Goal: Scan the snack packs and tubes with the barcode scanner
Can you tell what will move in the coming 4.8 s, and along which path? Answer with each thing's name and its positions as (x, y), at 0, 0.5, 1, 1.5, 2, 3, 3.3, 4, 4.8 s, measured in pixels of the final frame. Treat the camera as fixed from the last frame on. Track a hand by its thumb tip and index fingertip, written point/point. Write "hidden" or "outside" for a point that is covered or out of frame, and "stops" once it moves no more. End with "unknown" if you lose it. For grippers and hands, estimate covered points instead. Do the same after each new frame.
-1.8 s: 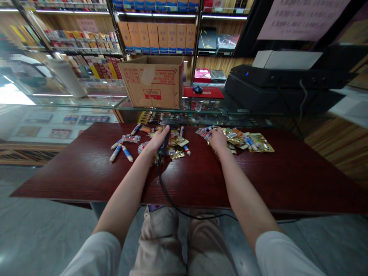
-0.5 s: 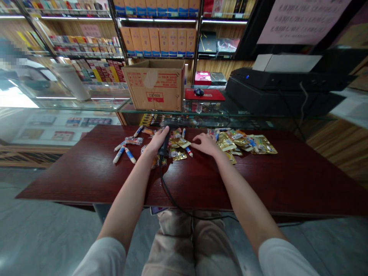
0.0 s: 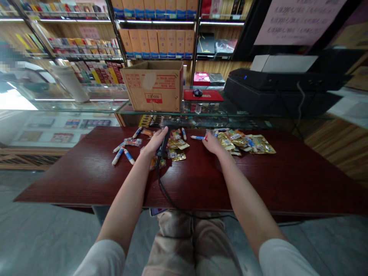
black barcode scanner: (165, 139) (172, 139) (175, 140) (166, 138) (161, 136) (168, 139) (177, 140) (177, 140) (180, 140)
white snack tube with blue label: (198, 138) (198, 129) (200, 131) (211, 135) hidden hidden hidden hidden hidden
white snack tube with blue label: (184, 134) (184, 134) (184, 134) (184, 134) (184, 134) (199, 132) (208, 130) (201, 133) (205, 132)
left hand: (169, 125)/(173, 133) (176, 129)/(178, 136) (181, 129)/(182, 140) (169, 125)/(173, 133) (165, 125)/(167, 132) (172, 124)/(176, 133) (182, 129)/(185, 139) (182, 129)/(185, 138) (185, 133)/(187, 143)
right hand: (203, 140)/(202, 139) (200, 132)/(203, 129) (199, 131)/(200, 130) (214, 136)/(210, 135) (209, 139)/(212, 138) (209, 133)/(207, 139) (213, 126)/(211, 138) (205, 134)/(204, 133) (205, 134)/(204, 134)

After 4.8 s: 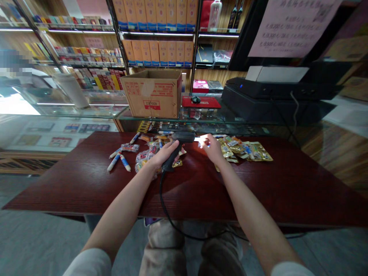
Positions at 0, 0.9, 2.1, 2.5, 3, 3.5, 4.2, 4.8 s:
black barcode scanner: (177, 146) (175, 147) (162, 144) (166, 146) (173, 147) (173, 147) (158, 144) (165, 146)
white snack tube with blue label: (201, 140) (199, 139) (212, 144) (212, 144) hidden hidden hidden hidden
gold foil snack pack: hidden (180, 152) (188, 148) (191, 152) (195, 142) (202, 138) (220, 144) (220, 144)
small green snack packet: hidden hidden hidden hidden hidden (189, 145) (189, 145) (198, 144)
left hand: (181, 140)/(183, 150) (180, 138)/(183, 149) (164, 133)/(170, 143) (171, 135)/(174, 145) (178, 138)/(180, 149) (177, 138)/(180, 149) (162, 131)/(168, 141) (169, 133)/(170, 143)
right hand: (202, 141)/(201, 141) (202, 141)/(202, 140) (191, 153)/(194, 150) (192, 158)/(196, 149) (193, 147)/(195, 138) (205, 144)/(203, 134) (195, 148)/(191, 140) (195, 150)/(195, 141)

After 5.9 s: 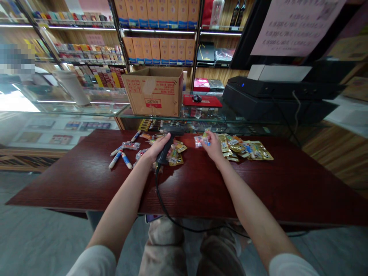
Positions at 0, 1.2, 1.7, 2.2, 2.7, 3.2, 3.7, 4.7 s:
black barcode scanner: (167, 145) (164, 142) (180, 148) (161, 142) (154, 140) (156, 141) (166, 144) (165, 144)
gold foil snack pack: (180, 147) (197, 139) (193, 137) (220, 140) (219, 140) (219, 140) hidden hidden
small green snack packet: hidden (175, 154) (175, 154) (175, 154) (175, 154) (182, 153) (200, 139) (220, 135)
left hand: (171, 132)/(176, 143) (167, 130)/(174, 140) (184, 138)/(186, 147) (165, 129)/(168, 137) (156, 127)/(161, 136) (158, 129)/(163, 137) (170, 131)/(174, 141) (171, 132)/(170, 140)
right hand: (202, 141)/(204, 132) (202, 140)/(200, 138) (197, 145)/(195, 137) (220, 140)/(215, 133) (196, 145)/(194, 138) (184, 157)/(185, 152) (198, 142)/(203, 138) (221, 139)/(223, 134)

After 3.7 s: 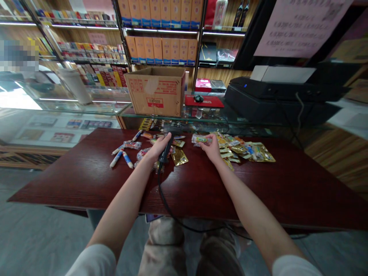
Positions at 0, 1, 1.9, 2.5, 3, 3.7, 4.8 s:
black barcode scanner: (168, 144) (166, 144) (160, 142) (160, 141) (169, 143) (176, 145) (164, 144)
small green snack packet: (202, 140) (222, 135) hidden hidden hidden hidden hidden
gold foil snack pack: (179, 143) (179, 143) (179, 143) (179, 145) (193, 139) (194, 139) (216, 138)
left hand: (172, 131)/(176, 141) (172, 132)/(172, 140) (163, 129)/(168, 140) (163, 128)/(167, 138) (174, 132)/(177, 141) (180, 136)/(183, 146) (166, 132)/(170, 143)
right hand: (199, 143)/(205, 138) (222, 140)/(224, 135) (179, 145)/(184, 142) (178, 150)/(185, 144) (198, 143)/(201, 140) (198, 142)/(201, 140) (210, 140)/(206, 136)

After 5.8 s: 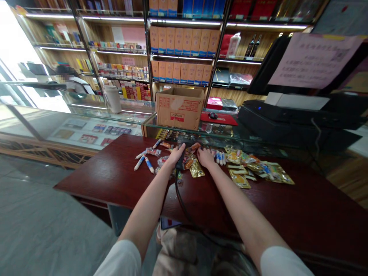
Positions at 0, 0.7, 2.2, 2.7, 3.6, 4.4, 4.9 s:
black barcode scanner: (182, 153) (193, 157) (175, 151) (175, 149) (182, 152) (188, 153) (194, 157)
white snack tube with blue label: hidden (217, 151) (238, 156) stops
orange snack packet: (195, 146) (195, 146) (195, 146) (195, 146) (195, 147) (218, 156) (217, 156)
left hand: (186, 143)/(187, 151) (200, 145)/(202, 153) (180, 142)/(179, 147) (178, 141)/(178, 146) (189, 144)/(186, 150) (191, 141)/(196, 152) (200, 149)/(203, 157)
right hand: (197, 153)/(198, 152) (218, 151)/(222, 151) (235, 155)/(233, 153) (225, 153)/(225, 150) (196, 154)/(193, 148) (215, 154)/(212, 152) (214, 154)/(210, 153)

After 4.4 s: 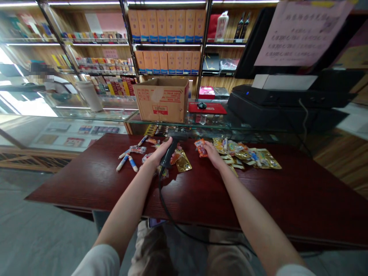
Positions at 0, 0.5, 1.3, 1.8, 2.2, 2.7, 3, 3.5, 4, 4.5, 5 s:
black barcode scanner: (171, 148) (177, 151) (165, 148) (171, 147) (166, 145) (175, 149) (181, 151) (168, 147) (170, 146) (169, 144) (176, 149)
orange snack packet: (202, 149) (200, 149) (237, 139) (241, 150) stops
gold foil snack pack: (183, 162) (183, 162) (183, 162) (183, 162) (188, 158) (200, 143) (198, 145) (231, 135) (232, 145) stops
red clear-wrapped snack packet: hidden hidden hidden hidden hidden hidden hidden (178, 153) (178, 153) (189, 155) (197, 148)
left hand: (173, 136)/(181, 146) (182, 143)/(187, 151) (169, 138)/(173, 147) (172, 135)/(177, 144) (168, 133)/(173, 140) (178, 139)/(183, 147) (184, 143)/(187, 152) (169, 136)/(176, 146) (168, 134)/(176, 143) (169, 132)/(176, 142) (179, 138)/(183, 150)
right hand: (202, 146)/(199, 145) (200, 146)/(197, 146) (235, 140)/(234, 138) (186, 159)/(186, 151) (189, 162)/(191, 158) (199, 148)/(199, 140) (197, 150)/(195, 139) (227, 142)/(232, 136) (184, 159)/(181, 151) (190, 150)/(189, 157) (199, 141)/(198, 147)

